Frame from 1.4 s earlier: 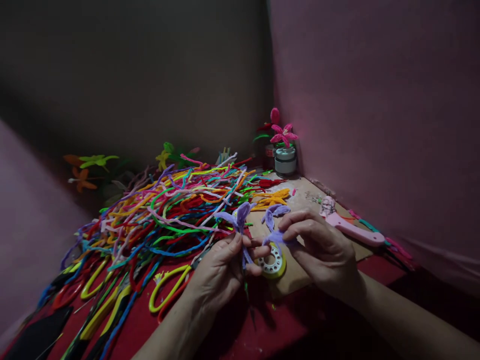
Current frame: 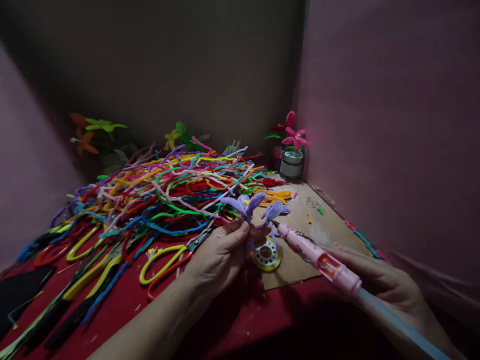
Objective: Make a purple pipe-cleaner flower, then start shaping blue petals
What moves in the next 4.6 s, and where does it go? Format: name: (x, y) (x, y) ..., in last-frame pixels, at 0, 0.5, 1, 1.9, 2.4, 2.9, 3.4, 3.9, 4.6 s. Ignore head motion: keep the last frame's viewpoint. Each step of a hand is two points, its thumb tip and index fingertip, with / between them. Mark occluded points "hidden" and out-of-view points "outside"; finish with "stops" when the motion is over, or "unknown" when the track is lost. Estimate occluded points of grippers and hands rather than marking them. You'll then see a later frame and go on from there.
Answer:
purple pipe-cleaner petal: (274, 211) (272, 213) (271, 214) (270, 214) (270, 214) (265, 210) (266, 209) (281, 215) (272, 221)
pink glue gun: (329, 265) (323, 267) (319, 271) (319, 273) (322, 273) (338, 240) (321, 218) (335, 227) (335, 227)
left hand: (253, 224)/(258, 227) (254, 226)/(259, 234) (253, 227)/(257, 238) (253, 227)/(258, 238) (253, 227)/(258, 239) (246, 220)/(250, 231) (247, 220)/(249, 230) (254, 229)/(258, 241) (257, 233)/(262, 245)
right hand: (340, 284)/(326, 252) (335, 284)/(324, 253) (331, 289)/(318, 252) (328, 294)/(318, 254) (331, 292)/(319, 253) (350, 258)/(343, 231) (332, 224)/(323, 208) (277, 235)/(270, 223) (271, 241)/(262, 239)

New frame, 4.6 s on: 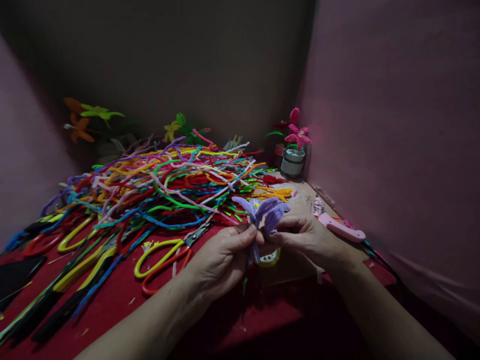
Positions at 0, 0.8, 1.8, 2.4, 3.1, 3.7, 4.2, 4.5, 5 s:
purple pipe-cleaner flower: (253, 213) (253, 210) (260, 210) (261, 210) (265, 214) (275, 237) (270, 237) (269, 222) (262, 212)
purple pipe-cleaner petal: (274, 218) (286, 220) (280, 214) (282, 216) (279, 225) hidden hidden hidden hidden
left hand: (259, 229)/(263, 242) (255, 225)/(262, 238) (260, 230)/(268, 233) (261, 231)/(268, 238) (264, 241)/(268, 250) (257, 251)/(279, 250) (260, 249)/(267, 265) (263, 244)/(270, 249) (256, 227)/(257, 243)
right hand: (272, 238)/(262, 236) (276, 237)/(273, 234) (264, 228)/(261, 232) (261, 225)/(260, 228) (261, 232)/(259, 227) (272, 241)/(265, 247) (274, 245)/(269, 260) (267, 230)/(259, 242) (257, 223)/(248, 245)

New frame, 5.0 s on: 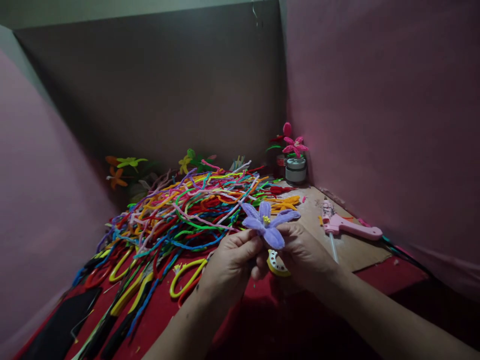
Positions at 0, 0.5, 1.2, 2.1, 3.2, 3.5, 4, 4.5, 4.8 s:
purple pipe-cleaner flower: (266, 223) (263, 221) (233, 205) (235, 207) (236, 209) (250, 215) (240, 212) stops
yellowish tape roll: (279, 264) (279, 264) (279, 264) (279, 264) (280, 236) (273, 246) (265, 238) stops
left hand: (265, 237)/(268, 251) (262, 237)/(262, 247) (239, 221)/(240, 229) (238, 218)/(239, 224) (240, 220)/(243, 228) (254, 227)/(260, 225) (244, 226)/(246, 224) stops
right hand: (262, 233)/(258, 253) (261, 239)/(253, 242) (279, 233)/(265, 229) (291, 230)/(285, 236) (282, 242)/(272, 233) (276, 242)/(269, 235) (273, 228)/(262, 222) (263, 226)/(259, 226) (260, 223)/(261, 224)

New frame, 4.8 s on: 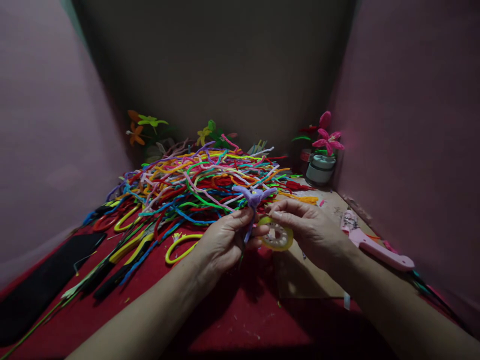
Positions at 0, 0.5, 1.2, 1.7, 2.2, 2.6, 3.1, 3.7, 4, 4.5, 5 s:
purple pipe-cleaner flower: (254, 199) (261, 205) (267, 208) (264, 209) (265, 208) (271, 211) (270, 210) (270, 213) (272, 215) (274, 211) (274, 217)
yellowish tape roll: (276, 234) (280, 244) (282, 246) (277, 247) (280, 246) (280, 246) (279, 248) (269, 244) (280, 248) (281, 244) (284, 254)
left hand: (255, 212)/(257, 210) (263, 216)/(259, 227) (267, 219)/(263, 235) (266, 218)/(262, 234) (266, 217)/(262, 230) (271, 223)/(266, 237) (263, 224)/(261, 238) (263, 226)/(258, 240) (264, 227)/(259, 243) (267, 223)/(258, 239) (267, 230)/(255, 245)
right hand: (275, 215)/(275, 217) (264, 221)/(260, 226) (267, 219)/(270, 232) (266, 224)/(260, 224) (270, 221)/(261, 220) (272, 223)/(264, 229) (269, 228)/(266, 231) (264, 232)/(259, 236) (270, 230)/(262, 229) (270, 226)/(266, 224) (273, 231)/(268, 229)

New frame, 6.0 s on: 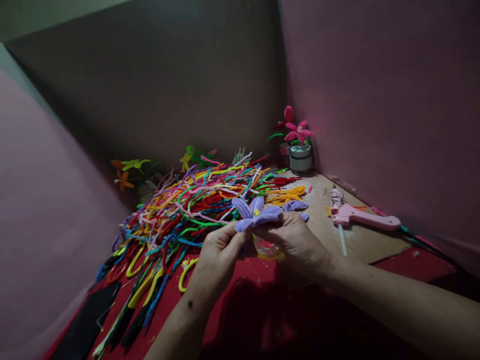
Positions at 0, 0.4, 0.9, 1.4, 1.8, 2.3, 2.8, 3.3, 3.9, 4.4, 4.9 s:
purple pipe-cleaner flower: (256, 215) (256, 215) (258, 218) (258, 212) (252, 208) (248, 203) (254, 210) (258, 207) (259, 206) (258, 203) (256, 203)
yellowish tape roll: (268, 246) (268, 248) (274, 255) (273, 249) (268, 248) (274, 254) (285, 255) (284, 252) (285, 254) (288, 251) (289, 253)
left hand: (251, 229)/(256, 244) (249, 229)/(250, 240) (252, 240)/(257, 228) (251, 232)/(254, 233) (247, 223)/(247, 231) (248, 217)/(243, 225) (254, 221)/(248, 232) (255, 222)/(254, 223) (258, 218)/(260, 226) (254, 224)/(253, 226) (252, 219)/(251, 226)
right hand: (253, 224)/(247, 227) (251, 227)/(254, 228) (255, 229)/(251, 226) (262, 229)/(252, 229) (254, 232)/(248, 240) (252, 224)/(248, 225) (256, 225)/(255, 224) (258, 217)/(258, 218) (258, 219)/(258, 223) (259, 216)/(257, 220) (258, 215)/(250, 214)

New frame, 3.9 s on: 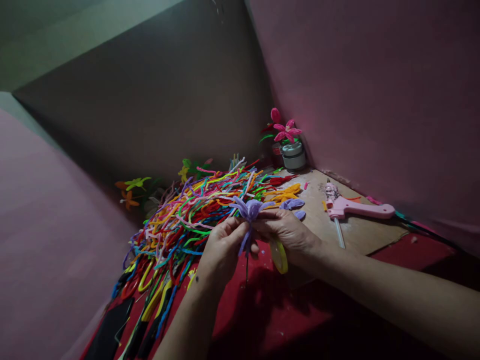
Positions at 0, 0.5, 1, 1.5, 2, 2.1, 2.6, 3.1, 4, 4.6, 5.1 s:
yellowish tape roll: (279, 255) (280, 252) (282, 253) (281, 252) (278, 252) (276, 250) (285, 248) (286, 244) (286, 249) (287, 253) (286, 257)
left hand: (251, 223)/(254, 229) (249, 229)/(249, 231) (246, 224)/(246, 230) (250, 224)/(251, 234) (252, 227)/(255, 234) (250, 225)/(252, 238) (242, 221)/(245, 234) (249, 229)/(253, 237) (254, 226)/(255, 222) (252, 229)/(252, 239) (251, 230)/(259, 244)
right hand: (250, 224)/(252, 227) (249, 220)/(250, 224) (249, 220)/(242, 219) (254, 223)/(255, 228) (253, 219)/(254, 225) (251, 223)/(247, 225) (254, 221)/(248, 221) (254, 216)/(249, 215) (257, 218)/(258, 220) (255, 222)/(246, 221) (256, 225)/(250, 230)

